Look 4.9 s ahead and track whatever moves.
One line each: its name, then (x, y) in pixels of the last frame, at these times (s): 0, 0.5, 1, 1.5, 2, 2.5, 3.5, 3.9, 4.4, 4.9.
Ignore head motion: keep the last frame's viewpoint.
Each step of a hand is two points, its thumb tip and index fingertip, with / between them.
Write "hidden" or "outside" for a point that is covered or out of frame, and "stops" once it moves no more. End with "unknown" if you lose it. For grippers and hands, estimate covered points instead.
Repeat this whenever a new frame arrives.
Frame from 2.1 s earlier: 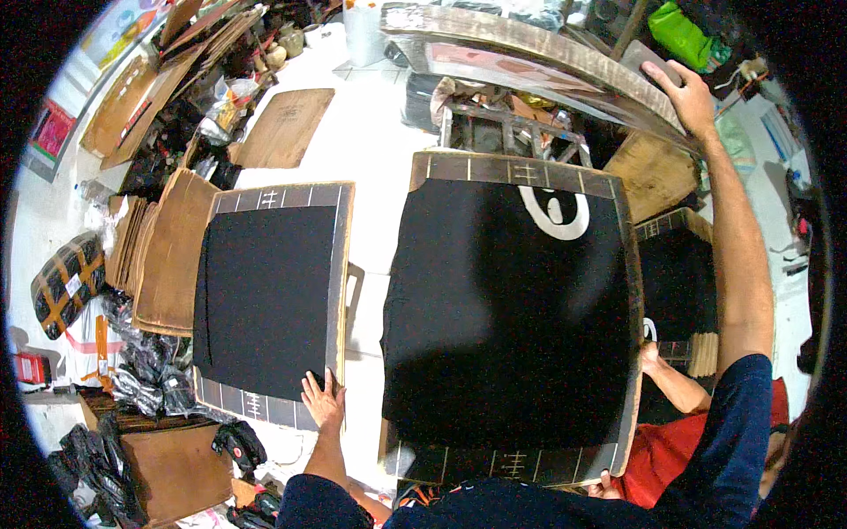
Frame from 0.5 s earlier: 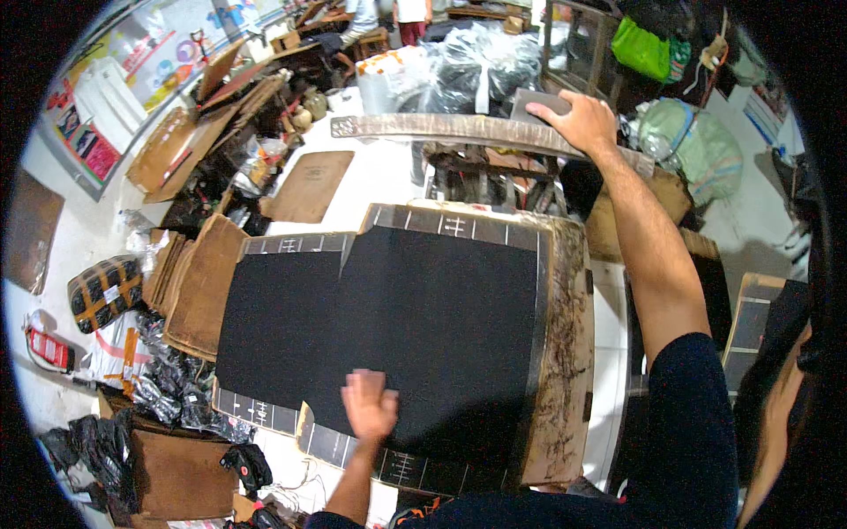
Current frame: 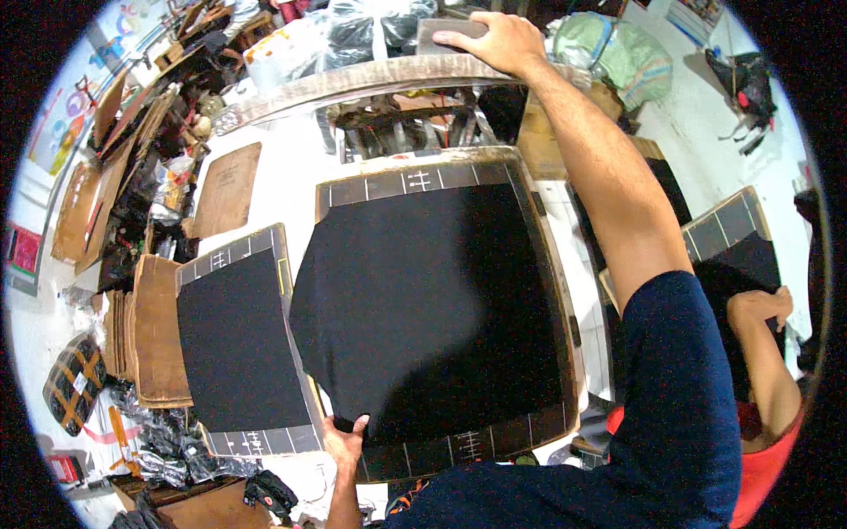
wooden screen printing frame: (384, 82) (384, 70) (376, 63) (414, 178) (407, 202) stops
squeegee: (453, 37) (448, 21) (444, 9) (477, 207) (449, 174) (463, 211) (469, 232) (466, 221) (465, 212) (457, 208)
marked board with black fabric: (434, 311) (437, 309) (439, 301) (440, 293) stops
left hand: (366, 418)/(331, 417) (367, 419)/(334, 420) (368, 408)/(331, 411) (287, 241)/(315, 232) (318, 286)/(291, 299) (320, 287)/(291, 299) (311, 277)/(297, 293) (308, 289)/(287, 292) stops
right hand: (439, 42)/(470, 23) (434, 21)/(476, 14) (432, 6)/(470, 0) (451, 217)/(469, 204) (443, 179)/(445, 163) (456, 224)/(458, 208) (477, 238)/(465, 223) (475, 229)/(465, 213) (472, 222)/(464, 203) (466, 217)/(463, 206)

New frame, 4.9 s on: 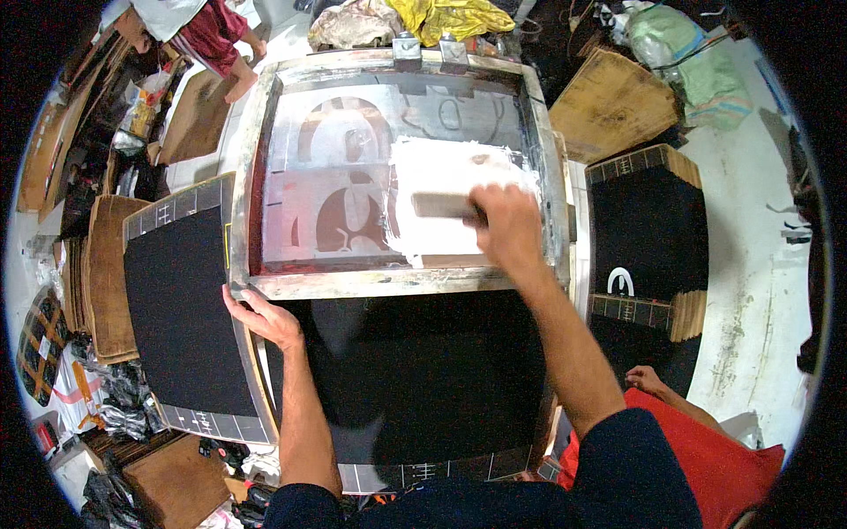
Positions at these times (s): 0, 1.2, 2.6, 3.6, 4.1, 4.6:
wooden screen printing frame: (397, 175) outside (355, 4) (344, 4) outside outside
squeegee: (466, 205) outside outside outside hidden hidden
marked board with black fabric: (188, 312) (196, 312) (325, 291) (409, 319) (411, 320) (417, 305)
left hand: (242, 292)/(224, 286) (258, 402)/(263, 403) (381, 468)/(385, 463) (321, 446)/(293, 444) (323, 449)/(289, 441) (321, 434)/(291, 428)
right hand: (475, 220)/(475, 205) outside outside outside outside outside

